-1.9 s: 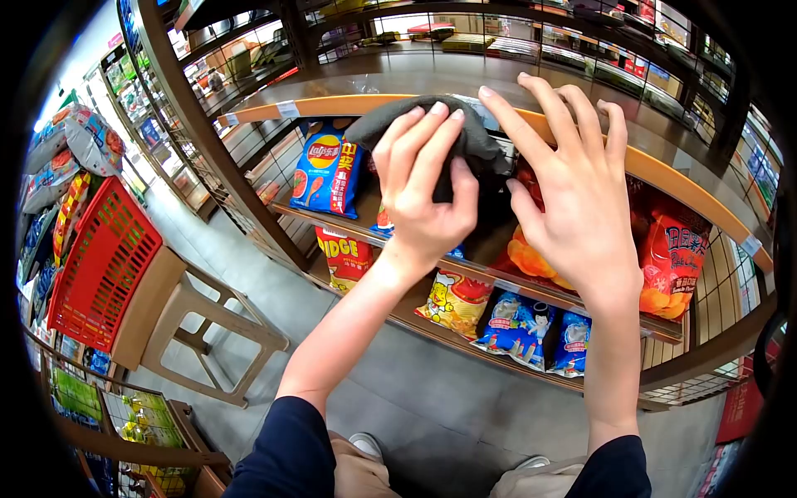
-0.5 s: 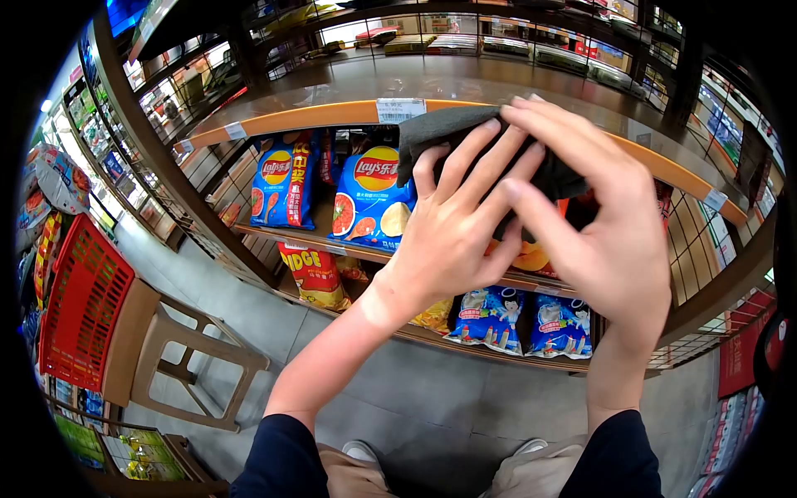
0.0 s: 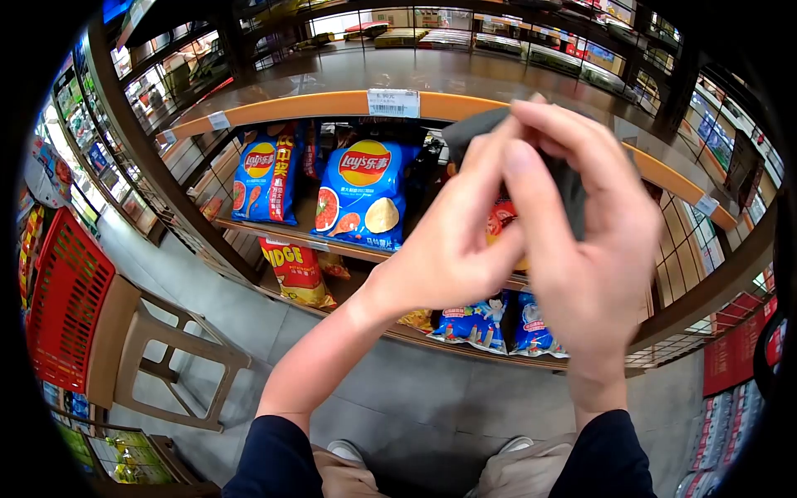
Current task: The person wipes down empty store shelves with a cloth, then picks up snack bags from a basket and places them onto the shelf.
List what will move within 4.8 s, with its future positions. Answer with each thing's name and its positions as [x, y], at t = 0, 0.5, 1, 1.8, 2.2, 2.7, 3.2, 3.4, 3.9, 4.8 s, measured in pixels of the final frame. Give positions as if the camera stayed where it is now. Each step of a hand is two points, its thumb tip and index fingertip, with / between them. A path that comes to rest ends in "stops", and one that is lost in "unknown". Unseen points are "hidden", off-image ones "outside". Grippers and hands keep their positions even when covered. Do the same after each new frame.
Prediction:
dark gray cleaning cloth: [529, 156] [571, 172] [609, 178] [656, 198] [664, 198] [696, 234] [703, 234] [709, 235] [745, 231] [197, 82]
left hand: [532, 218]/[530, 105] [468, 163]/[500, 104] [484, 181]/[515, 104] [500, 178]/[525, 98] [498, 179]/[516, 98] [499, 180]/[519, 99] [498, 182]/[517, 99] [501, 183]/[521, 100] [376, 115]/[361, 78] [221, 126]/[198, 111]
right hand: [537, 150]/[530, 115] [498, 133]/[507, 86] [569, 120]/[593, 76] [611, 152]/[641, 122] [621, 176]/[645, 172] [678, 223]/[697, 205] [693, 226]/[705, 205] [712, 236]/[725, 219] unknown

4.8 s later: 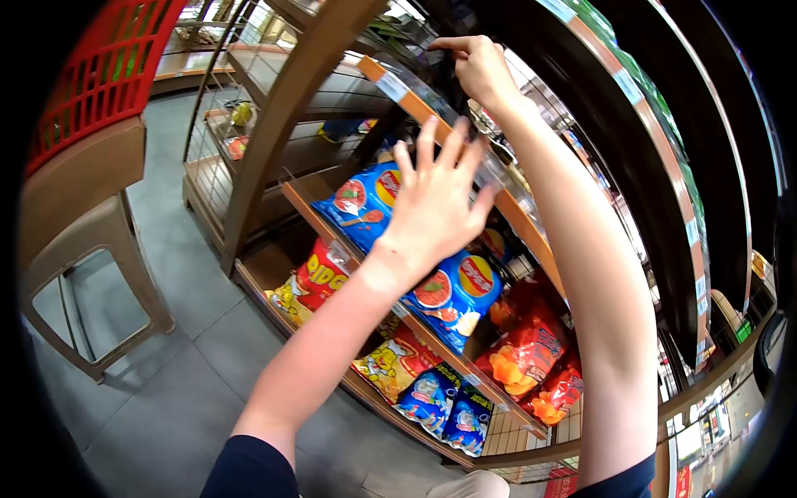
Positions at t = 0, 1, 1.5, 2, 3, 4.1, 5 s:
dark gray cleaning cloth: [456, 81] [422, 80] [436, 92] [456, 109] [465, 121] [494, 150] [533, 194]
right hand: [460, 57]/[435, 44] [381, 63]/[388, 52] [396, 72]/[402, 61] [412, 92]/[420, 75] [430, 99]/[434, 89] [471, 146]/[472, 125] [520, 201]/[518, 183]

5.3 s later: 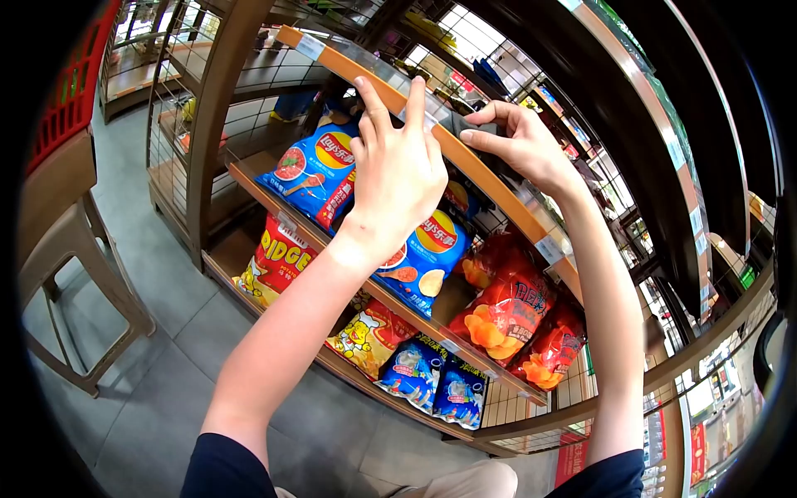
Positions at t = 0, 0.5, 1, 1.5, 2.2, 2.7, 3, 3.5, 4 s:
dark gray cleaning cloth: [479, 129] [476, 128] [470, 123] [490, 139] [512, 163] [535, 185] [543, 196] [547, 204] [552, 212]
left hand: [424, 132]/[412, 84] [422, 126]/[424, 82] [419, 129]/[426, 85] [423, 131]/[433, 94] [514, 196]/[474, 128] [518, 201]/[476, 128] [514, 199]/[481, 135] [515, 208]/[505, 162] [515, 210]/[505, 163]
right hand: [463, 138]/[467, 128] [459, 134]/[463, 124] [452, 128]/[454, 118] [469, 145]/[471, 132] [493, 166]/[490, 151] [517, 190]/[511, 175] [527, 200]/[522, 187] [534, 211]/[531, 195] [541, 221]/[539, 206]

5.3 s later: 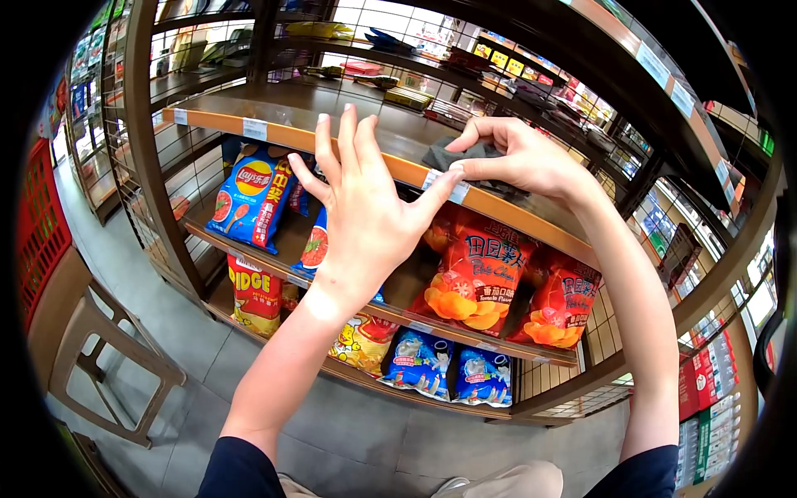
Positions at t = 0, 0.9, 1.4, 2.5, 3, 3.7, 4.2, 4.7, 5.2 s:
dark gray cleaning cloth: [471, 159] [519, 183] [546, 196] [591, 225] [598, 232] [607, 231] [626, 251] [626, 246] [640, 256]
left hand: [446, 179]/[371, 121] [486, 200]/[459, 147] [486, 191]/[465, 160] [485, 185]/[465, 161] [484, 192]/[470, 157] [606, 270]/[613, 207] [605, 263]/[598, 227] [628, 316]/[648, 292] [619, 309]/[646, 283]
right hand: [455, 170]/[450, 157] [504, 196]/[503, 178] [533, 210]/[533, 194] [579, 237]/[579, 214] [584, 241]/[587, 221] [590, 245]/[584, 226] [623, 265]/[621, 253] [631, 265]/[621, 255] [639, 273]/[637, 262]

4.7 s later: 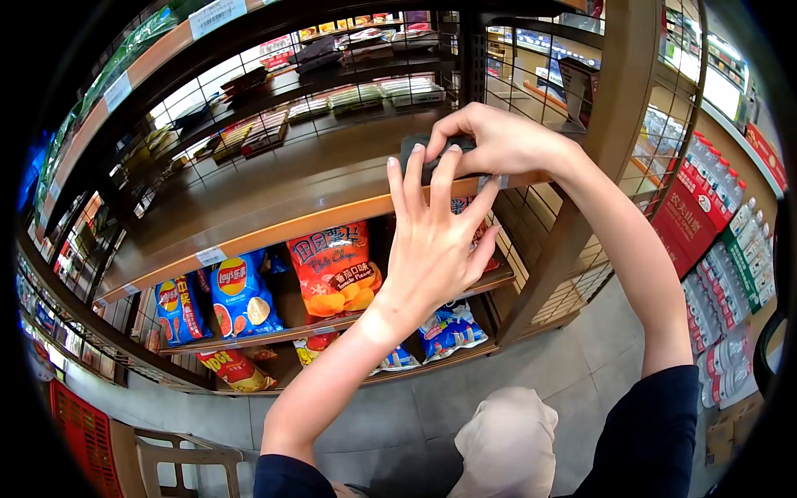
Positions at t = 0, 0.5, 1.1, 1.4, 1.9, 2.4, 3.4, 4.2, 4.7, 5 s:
dark gray cleaning cloth: [433, 152] [463, 149] [507, 143] [444, 86] [275, 334] [288, 395] [293, 469] hidden hidden hidden
left hand: [487, 227]/[493, 187] [476, 221]/[488, 175] [476, 220]/[490, 174] [475, 225]/[483, 169] [271, 335]/[233, 295] [283, 406]/[274, 391] [290, 489]/[277, 480] unknown
right hand: [452, 168]/[438, 163] [469, 169]/[468, 155] [557, 155]/[529, 142] [496, 51]/[468, 34] [298, 311]/[248, 301] [286, 396]/[272, 380] [301, 446]/[289, 446] unknown

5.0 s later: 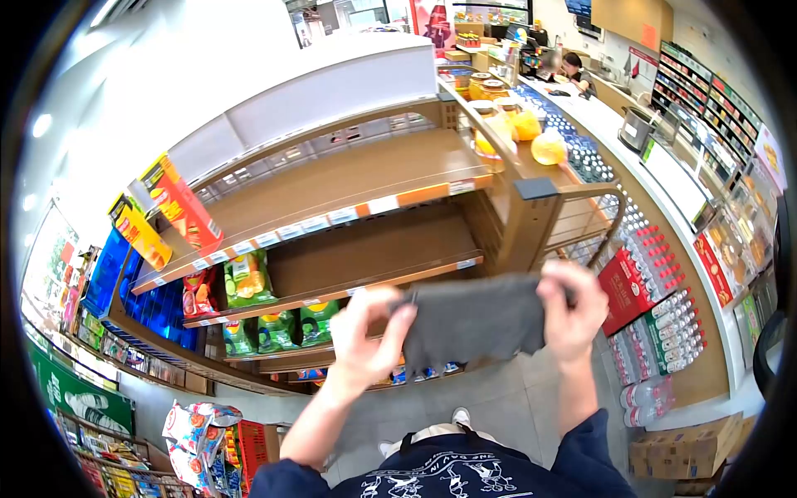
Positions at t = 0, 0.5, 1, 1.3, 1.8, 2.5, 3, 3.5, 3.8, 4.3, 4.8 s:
dark gray cleaning cloth: [473, 320] [540, 191] [535, 183] stops
white Oishi shrimp flakes bags: [207, 420] [207, 420] [207, 420] [207, 420] [207, 420] [207, 420] [210, 423] [194, 418] [201, 415] [249, 387] [405, 386]
left hand: [411, 308]/[396, 297] [513, 147]/[497, 113] [470, 263]/[472, 225] [334, 320]/[337, 313] [196, 421]/[195, 416] [174, 448]/[175, 448] [182, 436]/[185, 443] [173, 435]/[170, 443] [173, 432]/[171, 435] [217, 416]/[203, 401] [390, 420]/[366, 395]
right hand: [537, 279]/[549, 266] [576, 161]/[586, 136] [573, 193]/[568, 172] [479, 318]/[463, 306] [208, 401]/[220, 413] [187, 407]/[194, 405] [188, 412]/[199, 414] [170, 410]/[181, 413] [180, 415]/[186, 410] [226, 401]/[238, 378] [410, 406]/[416, 391]

